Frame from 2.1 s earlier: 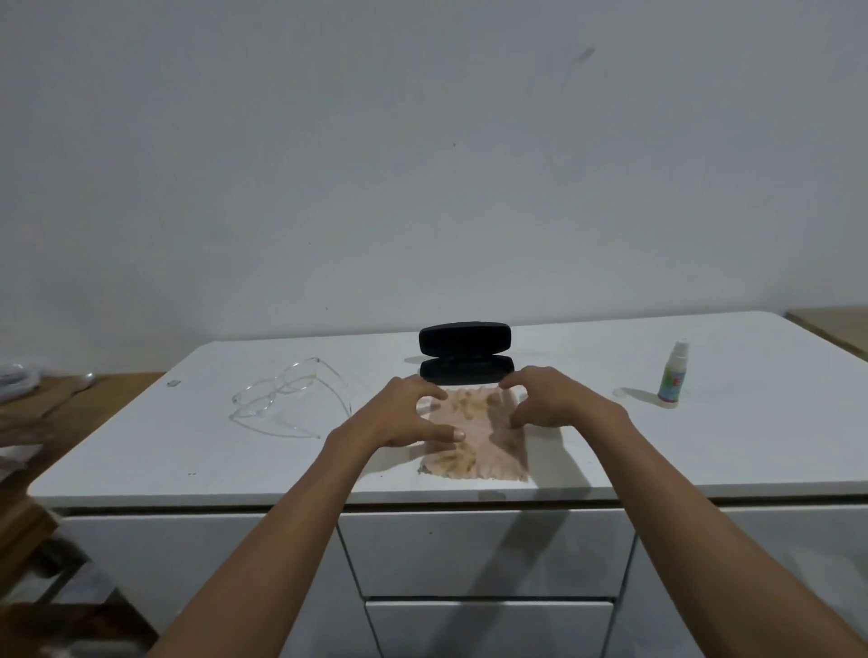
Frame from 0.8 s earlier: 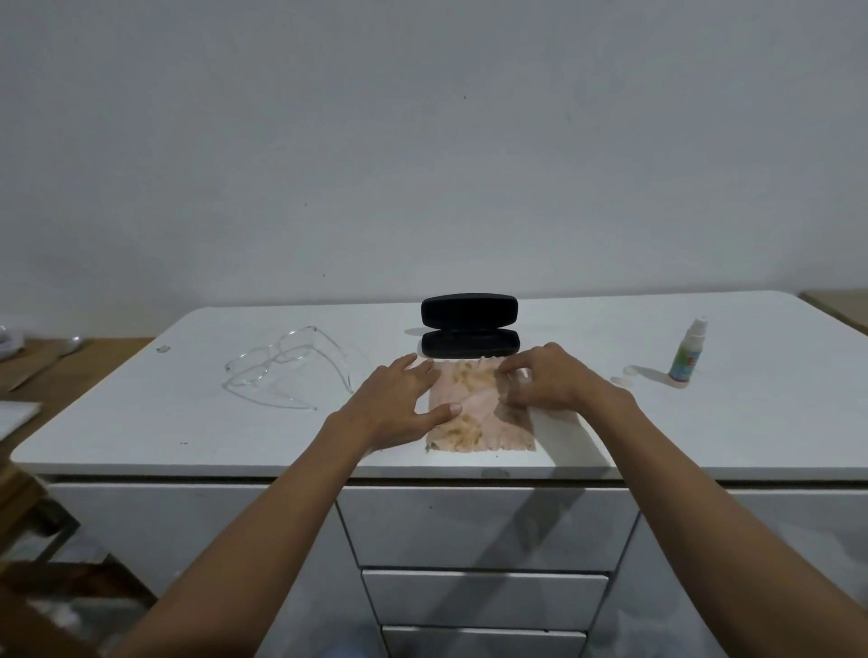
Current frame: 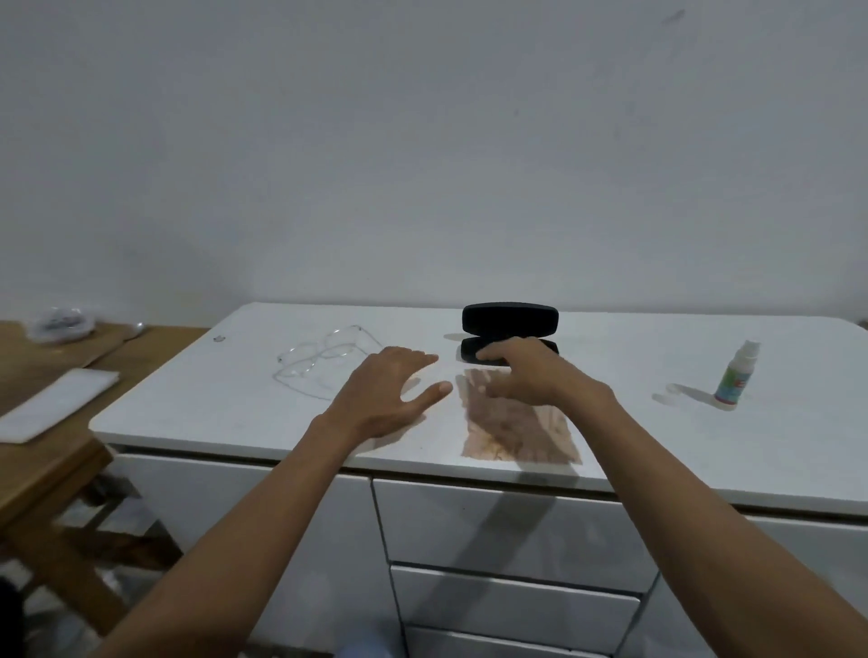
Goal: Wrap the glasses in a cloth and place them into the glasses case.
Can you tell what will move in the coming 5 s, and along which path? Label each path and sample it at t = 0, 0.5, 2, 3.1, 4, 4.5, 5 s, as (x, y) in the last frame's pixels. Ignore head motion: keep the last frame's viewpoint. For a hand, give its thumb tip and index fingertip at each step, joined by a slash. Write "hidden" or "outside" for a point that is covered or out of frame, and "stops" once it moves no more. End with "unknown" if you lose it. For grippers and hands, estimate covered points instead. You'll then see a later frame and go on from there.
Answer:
clear-framed glasses: (323, 360) (323, 360) (517, 396) stops
left hand: (448, 386)/(436, 358) (288, 401)/(308, 378) (466, 366)/(467, 358) (475, 374)/(472, 366) (463, 376)/(470, 370) (445, 385)/(475, 392) (439, 382)/(460, 376)
right hand: (482, 391)/(480, 359) (405, 365)/(376, 351) (573, 336)/(559, 330) (559, 371)/(557, 368) (560, 367)/(549, 363) (584, 374)/(558, 382) (595, 377)/(565, 373)

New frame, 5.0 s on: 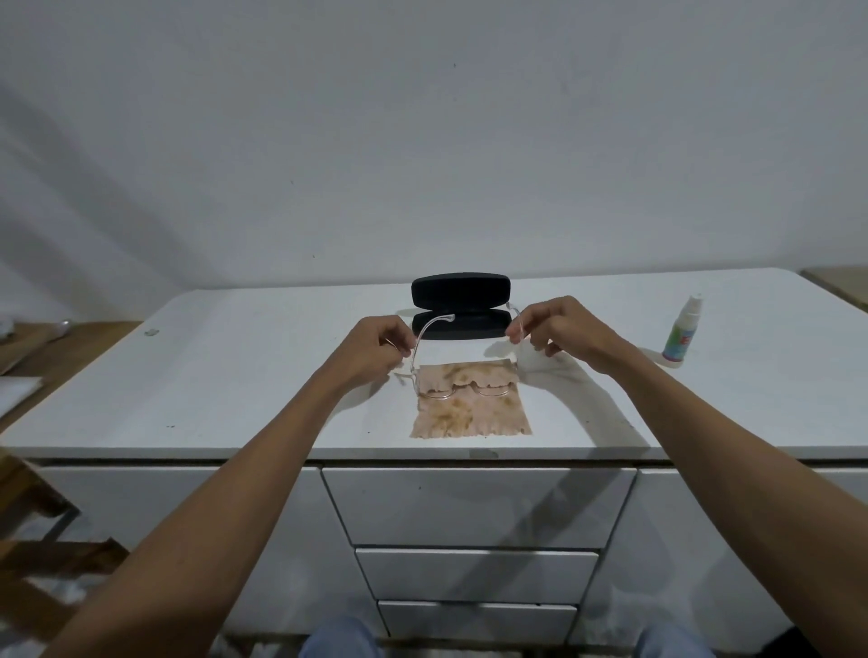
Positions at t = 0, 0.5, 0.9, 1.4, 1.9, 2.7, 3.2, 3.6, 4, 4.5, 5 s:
peach patterned cloth: (469, 400) (469, 400) (466, 402) (469, 382) (470, 379) (469, 379) (469, 381) (469, 381) (469, 381) (469, 382) (466, 375)
left hand: (388, 362)/(409, 355) (409, 422)/(407, 411) (428, 436)/(427, 427) (420, 376)/(422, 377) (423, 361)/(407, 363) (434, 366)/(424, 366) (422, 363)/(432, 351) (428, 372)/(441, 362) (422, 354)/(434, 342) (446, 398)/(448, 358) (441, 389)/(444, 355)
right hand: (545, 345)/(516, 343) (537, 399)/(528, 396) (518, 425)/(511, 412) (516, 370)/(516, 372) (510, 357)/(530, 353) (505, 360)/(513, 360) (515, 345)/(513, 342) (501, 343)/(488, 336) (504, 351)/(484, 340) (492, 397)/(487, 356) (491, 389)/(487, 352)

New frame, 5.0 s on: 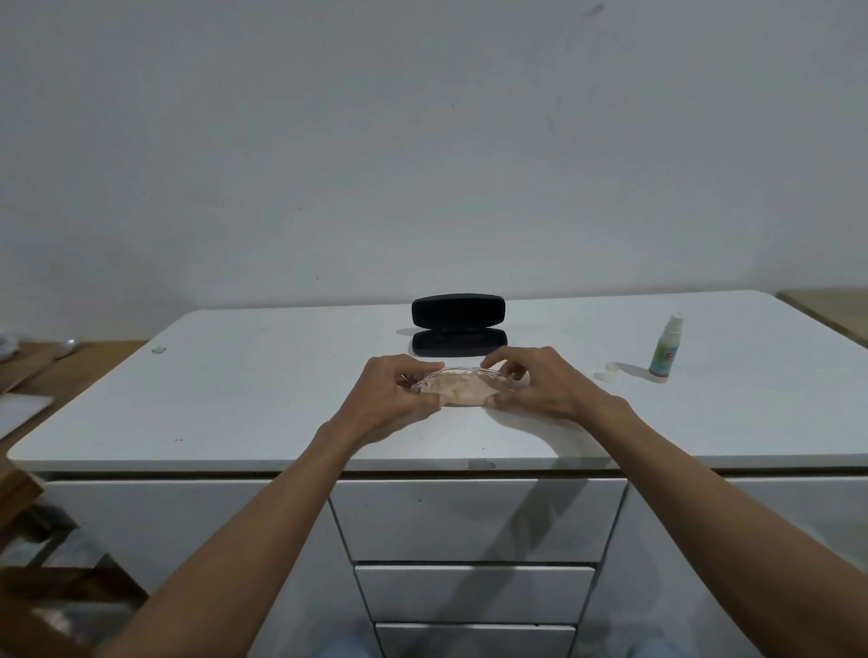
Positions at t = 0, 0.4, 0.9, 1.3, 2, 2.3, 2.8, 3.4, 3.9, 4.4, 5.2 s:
peach patterned cloth: (464, 389) (460, 379) (457, 331) stops
clear-framed glasses: (465, 377) (461, 367) (459, 319) stops
left hand: (440, 402)/(444, 370) (440, 387)/(445, 358) (437, 343)/(443, 316) (440, 344)/(441, 317) (418, 338)/(430, 325) (419, 342)/(430, 330) (433, 346)/(435, 344) (426, 345)/(427, 349) (428, 345)/(422, 345) (421, 311)/(410, 317) (431, 324)/(429, 317)
right hand: (487, 403)/(483, 368) (486, 394)/(487, 363) (479, 345)/(479, 314) (479, 348)/(480, 316) (484, 326)/(481, 319) (487, 330)/(478, 325) (490, 334)/(485, 331) (501, 342)/(491, 345) (501, 342)/(497, 342) (500, 304)/(504, 305) (493, 315)/(493, 313)

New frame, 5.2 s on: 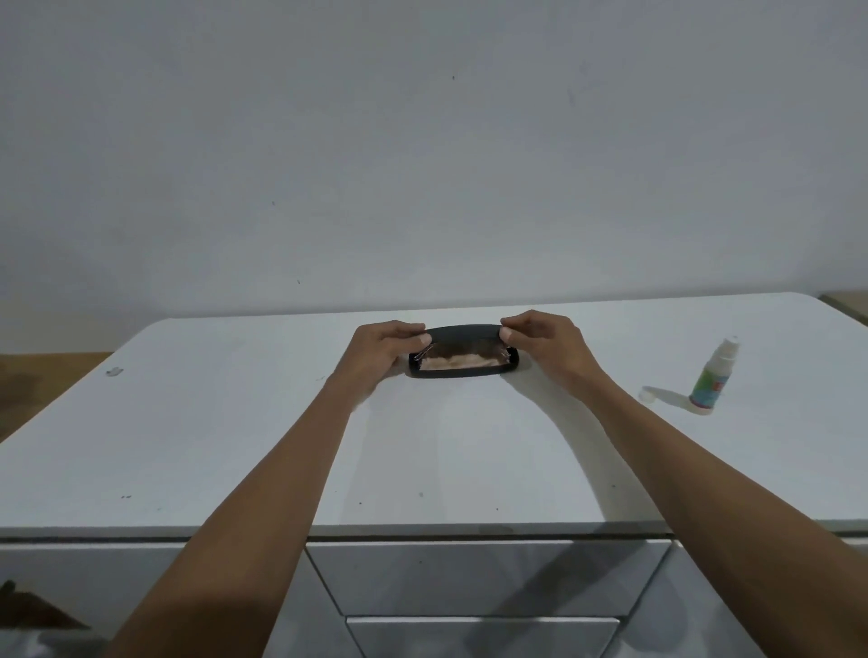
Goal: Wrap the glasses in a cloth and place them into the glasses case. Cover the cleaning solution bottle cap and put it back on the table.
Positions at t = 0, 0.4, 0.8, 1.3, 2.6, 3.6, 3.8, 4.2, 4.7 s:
black glasses case: (462, 350) (462, 355) (457, 350) (452, 310) stops
small spray bottle: (713, 374) (713, 374) (713, 374) (713, 374) (718, 375) (702, 372) (701, 369) (596, 338) (523, 291)
clear bottle cap: (647, 396) (647, 396) (647, 396) (647, 396) (644, 400) (722, 338) (714, 337) (603, 313) (528, 267)
left hand: (429, 342)/(427, 332) (427, 380)/(426, 345) (429, 369)/(422, 334) (424, 329)/(417, 300) (645, 415)/(651, 399) (720, 352)/(727, 337) (718, 366)/(710, 320) (511, 358)/(476, 348) (503, 361)/(459, 335)
right hand: (503, 331)/(502, 327) (505, 363)/(506, 346) (493, 365)/(496, 340) (480, 322)/(482, 301) (710, 368)/(742, 341) (704, 376)/(706, 367) (701, 372)/(703, 366) (595, 340)/(597, 332) (516, 295)/(523, 286)

